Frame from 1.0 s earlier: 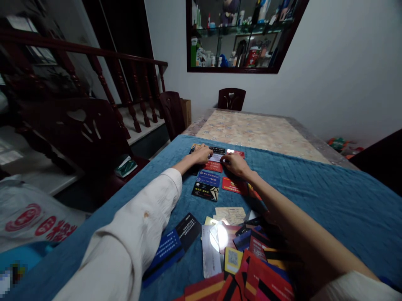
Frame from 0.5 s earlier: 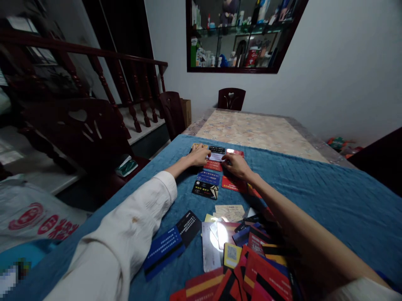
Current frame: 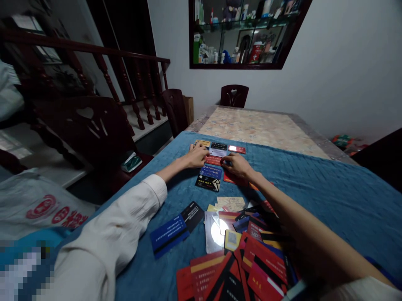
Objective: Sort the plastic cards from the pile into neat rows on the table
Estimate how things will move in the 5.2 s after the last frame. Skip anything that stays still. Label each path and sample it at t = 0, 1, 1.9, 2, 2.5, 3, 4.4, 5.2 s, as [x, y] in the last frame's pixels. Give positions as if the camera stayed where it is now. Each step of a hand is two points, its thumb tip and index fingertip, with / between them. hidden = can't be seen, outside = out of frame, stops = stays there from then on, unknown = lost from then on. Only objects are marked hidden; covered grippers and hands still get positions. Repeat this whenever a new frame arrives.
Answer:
blue plastic card with white text: [170, 236] [170, 236] [172, 236] [172, 234] [178, 224] [179, 214] [181, 203] [183, 198]
left hand: [206, 160]/[208, 159] [178, 208]/[183, 197] [167, 249]/[171, 236] [167, 247]/[171, 236] [162, 235]/[170, 234] [162, 219]/[169, 221] [169, 209]/[177, 199] [170, 208]/[179, 194]
right hand: [222, 164]/[220, 163] [198, 212]/[191, 198] [183, 243]/[173, 224] [184, 243]/[173, 225] [188, 220]/[182, 221] [195, 215]/[187, 205] [195, 215]/[189, 194] [198, 207]/[192, 188]

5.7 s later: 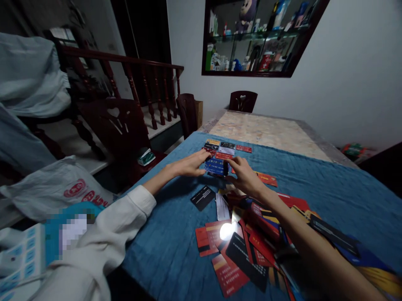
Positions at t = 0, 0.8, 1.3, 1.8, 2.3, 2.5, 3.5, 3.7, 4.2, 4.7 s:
left hand: [206, 171]/[214, 162] [211, 163]/[218, 159] [211, 165]/[216, 163] [211, 165]/[215, 164] [211, 165]/[215, 165] [212, 166]/[215, 165] [207, 177]/[209, 177] [208, 193]/[201, 190] [207, 211]/[202, 198] [200, 205]/[198, 195]
right hand: [227, 176]/[221, 161] [231, 169]/[227, 161] [231, 171]/[226, 165] [231, 171]/[226, 166] [231, 171]/[226, 166] [230, 170]/[226, 166] [225, 175]/[218, 170] [218, 185]/[209, 179] [216, 201]/[202, 191] [212, 201]/[202, 191]

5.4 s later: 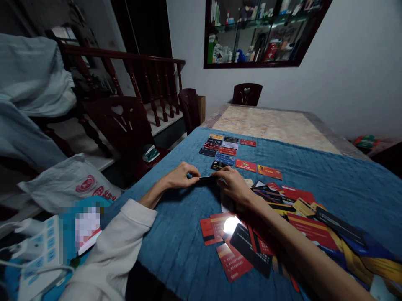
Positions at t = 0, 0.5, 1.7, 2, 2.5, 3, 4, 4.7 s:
black plastic card with white text: [208, 177] [206, 179] [207, 176] [210, 173] [216, 160] [230, 138] stops
left hand: [196, 179]/[200, 182] [195, 180]/[201, 180] [198, 179]/[204, 171] [200, 180]/[206, 167] [205, 166]/[212, 154] [220, 142]/[226, 134] [224, 138]/[228, 136] [223, 139]/[227, 140]
right hand: [219, 180]/[210, 176] [217, 179]/[209, 174] [218, 183]/[212, 169] [220, 180]/[214, 166] [228, 168]/[220, 154] [238, 146]/[234, 135] [239, 140]/[235, 135] [239, 142]/[233, 138]

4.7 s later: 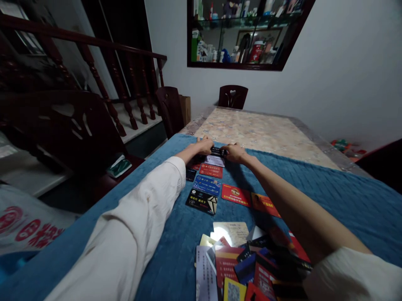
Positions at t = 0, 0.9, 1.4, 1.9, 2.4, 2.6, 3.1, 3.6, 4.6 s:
left hand: [206, 153]/[211, 152] [205, 152]/[211, 153] [209, 154]/[217, 154] [215, 171]/[223, 166] [227, 209]/[240, 199] [237, 233]/[250, 224] outside outside outside
right hand: [226, 156]/[219, 150] [226, 156]/[219, 151] [232, 159]/[224, 153] [241, 175]/[230, 166] [249, 202]/[238, 191] [260, 219]/[247, 207] [310, 273]/[290, 254] [325, 286]/[301, 268] outside

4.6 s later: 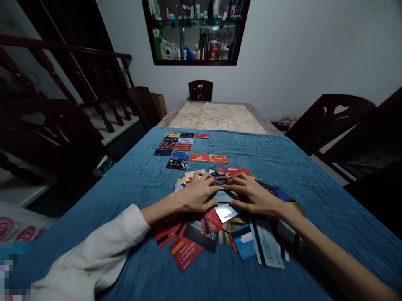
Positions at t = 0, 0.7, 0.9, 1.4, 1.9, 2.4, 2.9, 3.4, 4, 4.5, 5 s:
pale blue-grey plastic card: [224, 196] [219, 182] [220, 181] [221, 181] [222, 179] [213, 175] [210, 177] [207, 176] [207, 172] [206, 168] [196, 156]
left hand: [218, 205]/[218, 195] [206, 181]/[215, 181] [205, 181]/[215, 179] [205, 181]/[214, 179] [208, 179]/[215, 175] [208, 176]/[210, 174] [201, 176]/[206, 172] [198, 176]/[204, 172] [198, 174]/[204, 167] [200, 177]/[206, 162] [191, 165]/[197, 154]
right hand: [229, 203]/[221, 192] [229, 184]/[222, 182] [230, 184]/[222, 179] [231, 183]/[226, 183] [229, 174]/[227, 175] [214, 176]/[212, 175] [218, 177]/[212, 172] [218, 179]/[212, 170] [220, 176]/[213, 165] [220, 174]/[215, 162] [210, 163]/[206, 154]

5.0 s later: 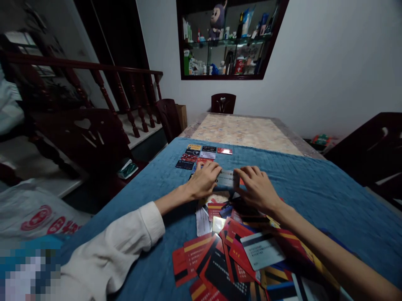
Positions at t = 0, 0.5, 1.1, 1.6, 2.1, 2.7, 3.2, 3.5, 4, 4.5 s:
pale blue-grey plastic card: [227, 179] [216, 159] [210, 150] [208, 151] [208, 152] [208, 153] [209, 153] stops
left hand: [215, 184]/[223, 172] [206, 165]/[213, 157] [202, 156]/[207, 150] [200, 155]/[203, 152] [200, 156]/[204, 153] [199, 157]/[204, 155] [201, 155]/[205, 156] [207, 157]/[209, 158] [223, 173]/[224, 177] [246, 194]/[249, 198]
right hand: [237, 184]/[233, 173] [226, 167]/[222, 158] [218, 157]/[216, 151] [214, 157]/[214, 153] [214, 157]/[214, 156] [214, 158]/[213, 157] [215, 156]/[213, 153] [221, 157]/[217, 154] [238, 171]/[235, 172] [265, 188]/[259, 189]

